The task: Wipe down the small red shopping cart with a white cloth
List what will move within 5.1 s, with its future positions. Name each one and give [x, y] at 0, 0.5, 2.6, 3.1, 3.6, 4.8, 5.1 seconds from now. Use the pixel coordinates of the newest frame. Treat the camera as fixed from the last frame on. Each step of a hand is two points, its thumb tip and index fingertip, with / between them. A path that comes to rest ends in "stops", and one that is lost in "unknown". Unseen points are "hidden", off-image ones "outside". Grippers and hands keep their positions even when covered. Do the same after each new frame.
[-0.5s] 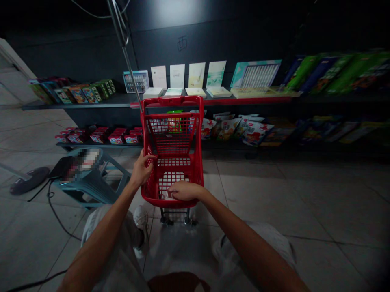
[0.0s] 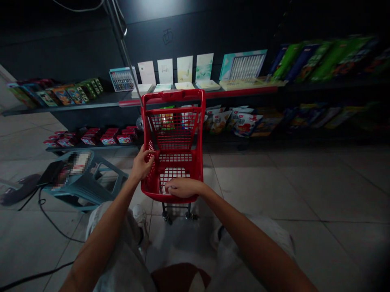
small red shopping cart: [174, 148] [186, 148] [176, 142] [179, 142] [182, 140] [180, 135] [178, 136]
white cloth: [166, 191] hidden [182, 162] [211, 118] [210, 141] [168, 171] [184, 159]
left hand: [154, 157]/[156, 153] [167, 179]/[171, 174] [171, 182]/[170, 184] [156, 178]/[153, 184] [166, 168]/[163, 174] [165, 163]/[162, 171] [163, 164]/[160, 171]
right hand: [170, 191]/[169, 196] [167, 192]/[167, 193] [182, 164]/[183, 163] [215, 118]/[214, 115] [202, 147]/[205, 137] [169, 177]/[163, 167] [188, 159]/[184, 156]

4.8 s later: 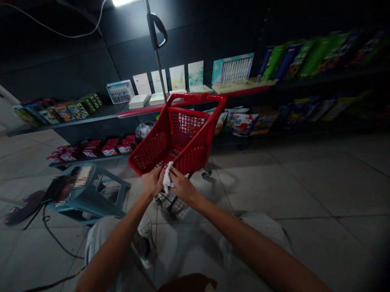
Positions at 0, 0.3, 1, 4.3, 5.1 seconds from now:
white cloth: [168, 178] [183, 165] [216, 149] [172, 184] [201, 161]
right hand: [169, 184]/[163, 174] [187, 165]/[183, 161] [216, 153]/[221, 150] [168, 177]/[170, 175] [205, 159]/[207, 159]

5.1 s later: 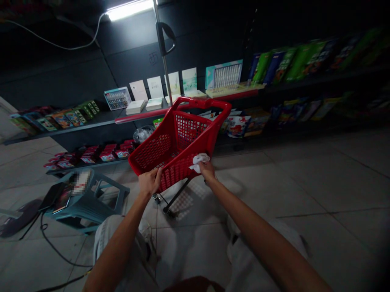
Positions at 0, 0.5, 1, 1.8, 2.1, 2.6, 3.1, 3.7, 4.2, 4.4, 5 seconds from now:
small red shopping cart: [177, 144] [179, 146] [181, 144] [180, 149] [178, 150] [176, 153] [177, 152] [180, 148] stops
white cloth: [199, 162] hidden hidden [219, 152] [237, 137] [213, 162] [211, 164] [212, 165] [210, 169] [218, 158] [246, 144]
left hand: [161, 169]/[158, 179] [161, 170]/[159, 180] [161, 171]/[158, 179] [153, 175]/[150, 183] [148, 177]/[143, 186] [137, 170]/[139, 172] [142, 163]/[144, 159] [181, 164]/[179, 154] [182, 160]/[178, 153] [181, 162]/[179, 153] [181, 163]/[179, 153]

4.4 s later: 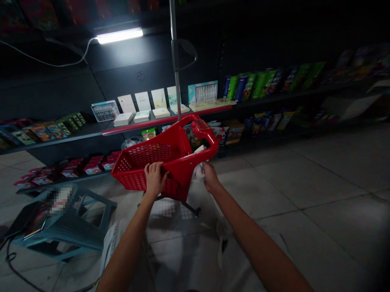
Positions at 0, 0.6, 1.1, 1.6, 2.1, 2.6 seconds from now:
white cloth: [199, 166] [220, 153] [199, 153] [191, 156] [184, 160] [183, 164]
left hand: [167, 172]/[164, 164] [167, 173]/[165, 164] [166, 174]/[164, 165] [168, 176]/[165, 161] [174, 173]/[173, 162] [171, 172]/[170, 166]
right hand: [201, 160]/[200, 164] [221, 155]/[225, 146] [198, 165]/[195, 154] [193, 167]/[184, 165] [190, 167]/[181, 164] [184, 170]/[181, 161]

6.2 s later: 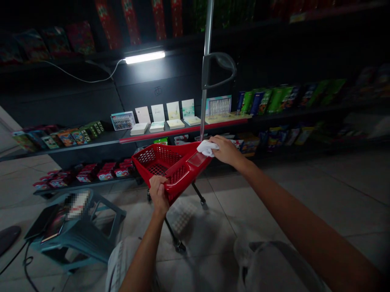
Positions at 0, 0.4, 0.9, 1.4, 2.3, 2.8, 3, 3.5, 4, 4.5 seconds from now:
small red shopping cart: [172, 166] [171, 169] [174, 171] [170, 172] [172, 173] [180, 170] [185, 170] [190, 168] [193, 169] [187, 170]
white cloth: [207, 148] [202, 151] [199, 154] [190, 162] [200, 162] [215, 164] [223, 162] [237, 153] [243, 137] [216, 151]
left hand: [161, 184]/[168, 185] [149, 179]/[157, 183] [146, 176]/[148, 168] [184, 172]/[183, 160] [190, 177]/[186, 161] [202, 174]/[196, 161] [209, 173]/[203, 159] [207, 173]/[203, 160] [201, 180]/[198, 165] [178, 174]/[181, 164]
right hand: [213, 150]/[205, 145] [208, 153]/[203, 149] [196, 156]/[199, 152] [187, 166]/[190, 163] [198, 165]/[198, 161] [212, 167]/[212, 160] [221, 164]/[221, 158] [240, 153]/[242, 149] [249, 138]/[247, 130] [213, 151]/[211, 142]

